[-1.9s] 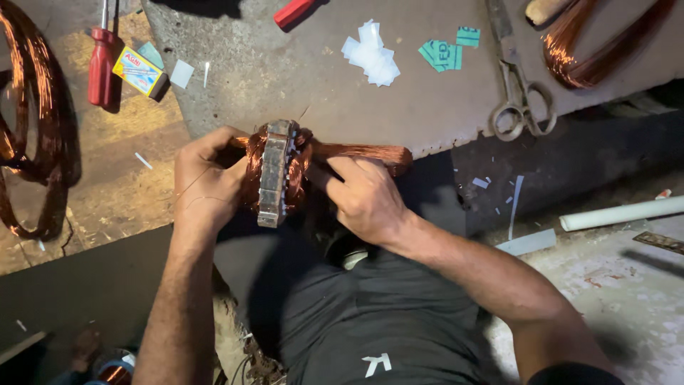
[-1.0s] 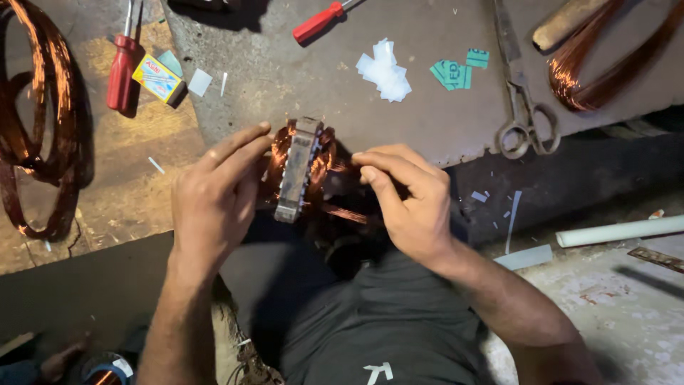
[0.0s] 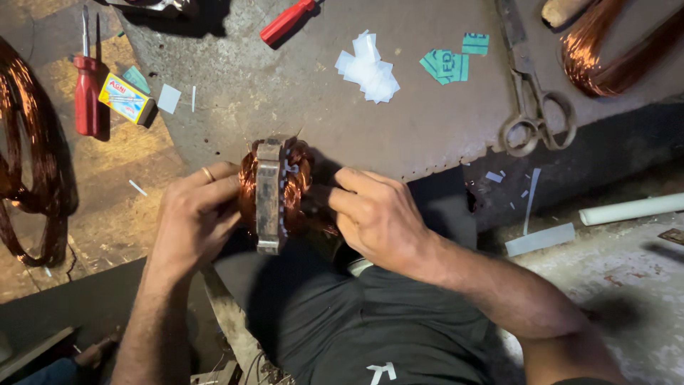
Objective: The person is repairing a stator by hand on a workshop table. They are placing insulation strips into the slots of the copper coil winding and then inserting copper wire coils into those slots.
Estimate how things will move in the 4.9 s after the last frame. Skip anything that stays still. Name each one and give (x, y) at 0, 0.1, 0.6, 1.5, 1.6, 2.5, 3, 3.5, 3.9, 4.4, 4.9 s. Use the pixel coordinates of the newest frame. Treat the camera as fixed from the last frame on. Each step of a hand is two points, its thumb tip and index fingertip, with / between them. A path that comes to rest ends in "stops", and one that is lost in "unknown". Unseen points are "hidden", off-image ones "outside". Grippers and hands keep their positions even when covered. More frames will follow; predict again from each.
copper wire coil: (318, 217) (316, 214) (318, 214) (352, 230) (354, 227) (346, 233) (346, 233) (346, 233) (346, 233) (346, 233) (326, 231)
small white insulation strip: hidden hidden hidden hidden hidden (408, 118) (373, 239) (363, 263) (312, 199) hidden hidden
left hand: (244, 205)/(248, 188) (245, 206)/(250, 191) (250, 201)/(249, 187) (258, 174)/(262, 155) (259, 172)/(263, 154) (176, 252)/(175, 233) (365, 257)/(355, 233) (355, 267)/(353, 258) (165, 248)/(171, 243) (195, 184)/(192, 176) (256, 184)/(249, 168)
right hand: (341, 209)/(325, 200) (338, 208)/(323, 197) (339, 198)/(321, 191) (371, 219)/(366, 205) (381, 219)/(377, 207) (398, 166)/(415, 122) (387, 231)/(384, 219) (372, 265)/(373, 255) (329, 207)/(333, 197) (313, 202)/(330, 201) (308, 203)/(320, 197)

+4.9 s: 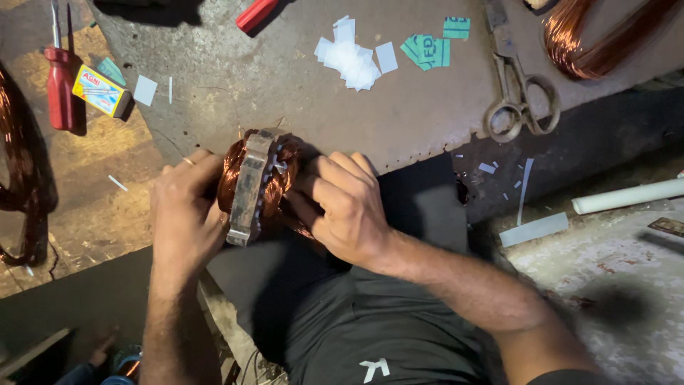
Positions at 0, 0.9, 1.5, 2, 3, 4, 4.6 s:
metal stator with copper windings: (252, 186) (254, 183) (253, 184) (252, 183) (270, 163) (240, 163) (237, 196)
copper wire coil: (301, 227) (312, 230) (309, 228) (310, 227) (330, 218) (339, 209) (350, 181)
left hand: (239, 182)/(232, 165) (247, 179)/(235, 168) (245, 176)/(231, 170) (242, 175)/(229, 166) (261, 144)/(221, 106) (215, 151)/(185, 139) (231, 169)/(239, 127)
right hand: (292, 199)/(304, 193) (313, 202)/(325, 202) (323, 206)/(304, 199) (316, 212)/(289, 195) (369, 213)/(356, 218) (419, 229)/(402, 219) (439, 177)/(439, 169)

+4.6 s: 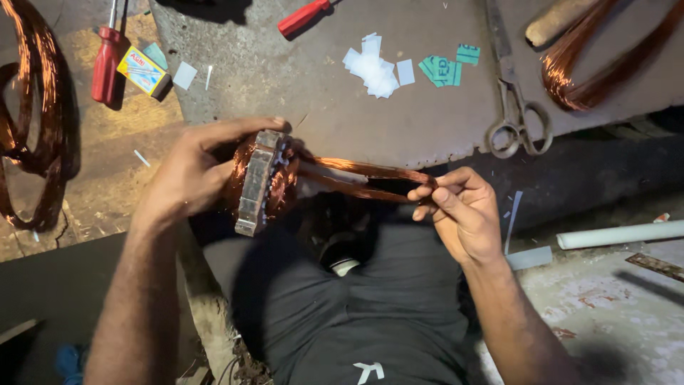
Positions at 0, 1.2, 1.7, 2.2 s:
metal stator with copper windings: (262, 181) (256, 156) stops
left hand: (257, 158)/(270, 122) (453, 144)/(430, 143) (450, 142)/(428, 137) (400, 87)/(391, 87)
right hand: (441, 191)/(441, 182) (465, 178)/(462, 173) (411, 219)/(393, 205) (394, 188)/(393, 184)

